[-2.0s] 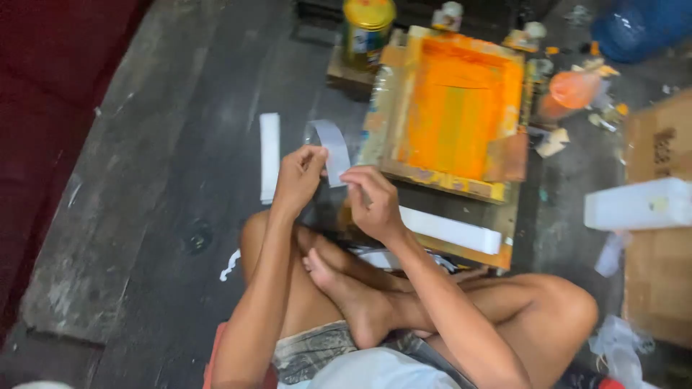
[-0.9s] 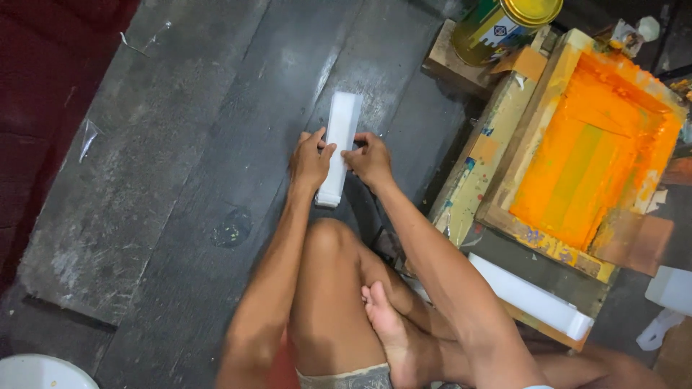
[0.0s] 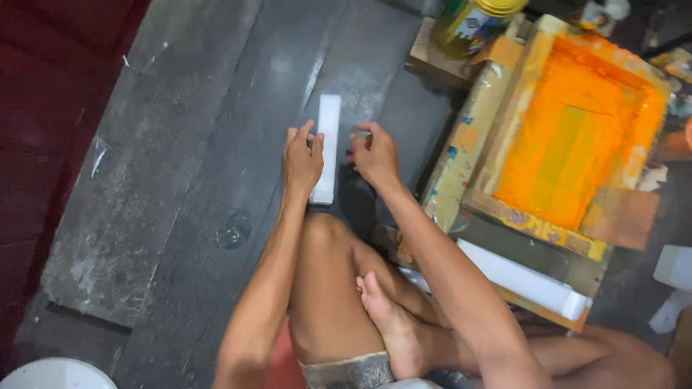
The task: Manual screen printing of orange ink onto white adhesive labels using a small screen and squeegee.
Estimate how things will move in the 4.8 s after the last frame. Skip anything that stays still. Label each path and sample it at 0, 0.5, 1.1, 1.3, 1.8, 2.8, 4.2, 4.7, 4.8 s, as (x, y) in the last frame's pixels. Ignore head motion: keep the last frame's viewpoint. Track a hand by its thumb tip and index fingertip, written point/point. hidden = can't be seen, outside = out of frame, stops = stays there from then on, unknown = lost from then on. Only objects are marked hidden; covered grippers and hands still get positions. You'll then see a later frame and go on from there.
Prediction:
translucent white label strip: hidden hidden (518, 291) (517, 291) (524, 297) (552, 322) (588, 343) (572, 334) (571, 325)
left hand: (317, 135)/(311, 124) (483, 266)/(487, 260) (485, 286)/(491, 266) (485, 279)/(484, 275) (517, 284)/(511, 285) (548, 325)/(549, 325) (606, 359)/(614, 307) (556, 337)/(565, 338) (523, 314)/(532, 313)
right hand: (353, 138)/(357, 130) (538, 270)/(535, 262) (535, 319)/(548, 297) (536, 311)/(543, 293) (538, 305)/(545, 287) (573, 329)/(569, 320) (613, 360)/(633, 325) (629, 356)/(625, 343) (647, 356)/(646, 344)

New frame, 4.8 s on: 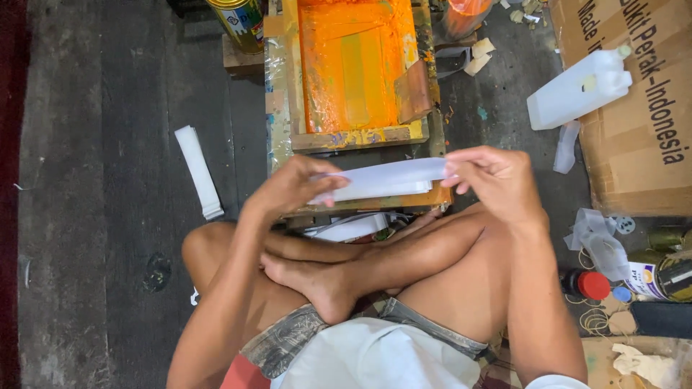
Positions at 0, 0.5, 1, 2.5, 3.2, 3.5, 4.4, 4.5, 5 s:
translucent white label strip: (384, 174) (412, 170) (366, 179) (413, 157) (364, 135) (359, 107) (356, 103) stops
wooden printing screen with orange ink: (356, 64) (356, 64) (356, 64) (355, 62) (349, 23) (349, 7) stops
left hand: (337, 184)/(348, 181) (357, 178)/(365, 174) (314, 187)/(320, 186) (307, 155)/(287, 132) (290, 94)/(271, 72) (286, 64)/(263, 51) (283, 56)/(263, 44) stops
right hand: (456, 165)/(449, 157) (358, 172)/(349, 151) (420, 164)/(399, 163) (443, 164)/(433, 160) (384, 163)/(368, 158) (373, 159)/(367, 137) (363, 157)/(361, 160) stops

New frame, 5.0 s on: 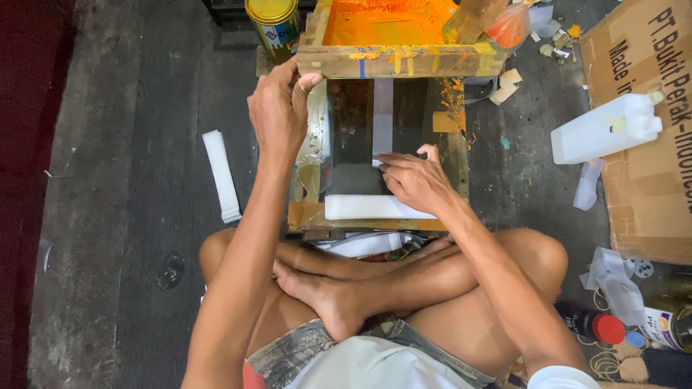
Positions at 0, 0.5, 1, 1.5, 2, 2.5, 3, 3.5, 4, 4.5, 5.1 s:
wooden printing screen with orange ink: (394, 25) (391, 26) (390, 26) (388, 26) (387, 26) (388, 27) (385, 70) (387, 77) (387, 62) (384, 76) (384, 76)
brown wooden squeegee: (474, 18) (474, 18) (474, 18) (474, 18) (474, 18) (474, 18) (474, 18) (474, 18) (430, 9) outside (394, 109)
left hand: (322, 71)/(305, 59) (320, 72)/(302, 57) (319, 73)/(302, 59) (319, 74)/(299, 56) (316, 74)/(298, 57) (318, 75)/(300, 58) (324, 148)/(312, 132) (320, 164)/(314, 144) (329, 70)/(333, 70) (360, 67)/(372, 49) (363, 138)/(366, 122)
right hand: (388, 174)/(385, 175) (389, 174)/(385, 176) (389, 174)/(383, 174) (390, 173)/(388, 178) (391, 174)/(386, 178) (393, 169)/(384, 168) (403, 198)/(392, 194) (417, 183)/(402, 187) (425, 86)/(444, 102) (394, 62)/(388, 46) (395, 135)/(394, 121)

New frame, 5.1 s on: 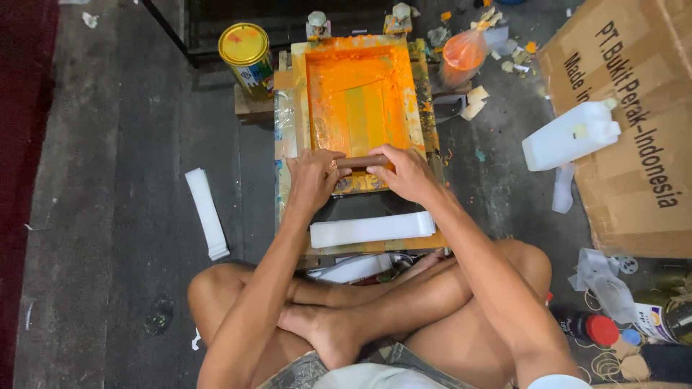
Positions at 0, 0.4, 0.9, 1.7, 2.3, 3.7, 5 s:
brown wooden squeegee: (361, 163) (363, 172) (358, 124) (356, 132) (357, 162) (358, 163) (353, 88)
left hand: (343, 172)/(345, 158) (348, 178)/(346, 166) (343, 144)/(336, 115) (336, 151)/(339, 136) (342, 170)/(335, 154) (334, 175)/(338, 161) (339, 110)/(336, 92)
right hand: (372, 169)/(370, 155) (375, 174)/(374, 152) (373, 141)/(373, 105) (371, 134)/(367, 134) (375, 168)/(372, 139) (371, 161)/(364, 161) (365, 104)/(367, 79)

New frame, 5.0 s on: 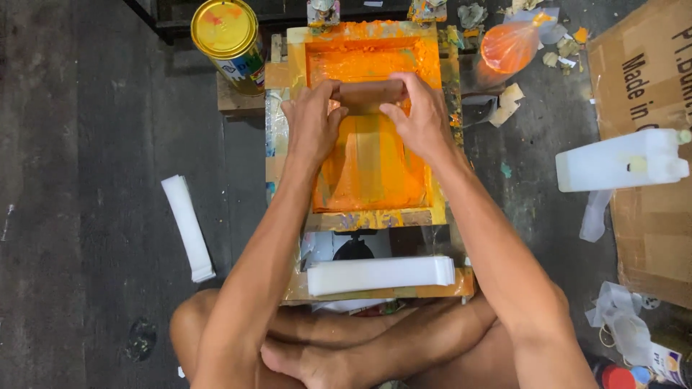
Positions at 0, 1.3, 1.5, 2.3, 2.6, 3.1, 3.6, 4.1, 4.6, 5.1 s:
brown wooden squeegee: (368, 95) (367, 196) (367, 177) (366, 122) (368, 184) (372, 206) (370, 202) (365, 134) (365, 135) (375, 211)
left hand: (347, 111)/(343, 88) (346, 207)/(340, 186) (343, 192)/(335, 160) (332, 128)/(342, 114) (339, 188)/(342, 176) (350, 213)/(345, 200) (351, 210)/(343, 199) (346, 148)/(331, 111) (342, 143)/(353, 122) (351, 220)/(351, 202)
right hand: (381, 106)/(386, 74) (385, 208)/(391, 180) (386, 192)/(395, 150) (388, 124)/(380, 113) (391, 183)/(384, 182) (392, 219)/(398, 201) (390, 213)/(396, 193) (384, 148)/(394, 102) (387, 134)/(376, 129) (396, 222)/(393, 210)

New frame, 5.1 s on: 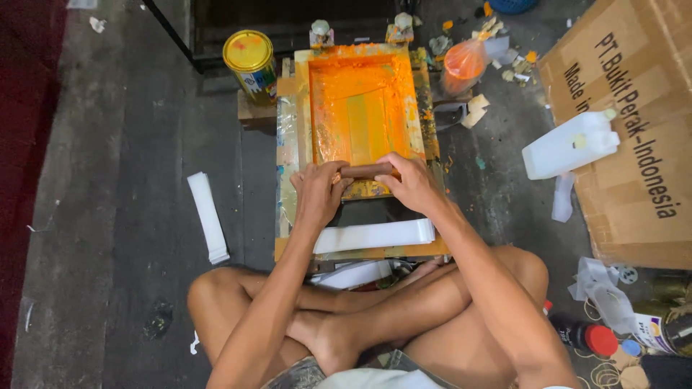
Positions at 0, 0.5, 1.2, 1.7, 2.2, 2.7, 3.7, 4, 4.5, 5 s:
brown wooden squeegee: (365, 171) (361, 174) (355, 104) (357, 136) (357, 175) (358, 169) (354, 136) (357, 174) (360, 177) (357, 155)
left hand: (347, 181)/(347, 165) (347, 183)/(343, 172) (339, 122)/(327, 90) (336, 140)/(341, 132) (337, 186)/(337, 174) (340, 184)/(332, 157) (331, 136)/(337, 132) (330, 180)/(335, 170) (338, 188)/(337, 173) (336, 173)/(327, 142)
right hand: (382, 177)/(379, 167) (377, 182)/(381, 168) (368, 119)/(378, 77) (375, 137)/(370, 131) (370, 183)/(375, 166) (372, 179)/(378, 148) (371, 135)/(366, 129) (373, 173)/(374, 168) (377, 185)/(380, 162) (372, 168)/(379, 132)

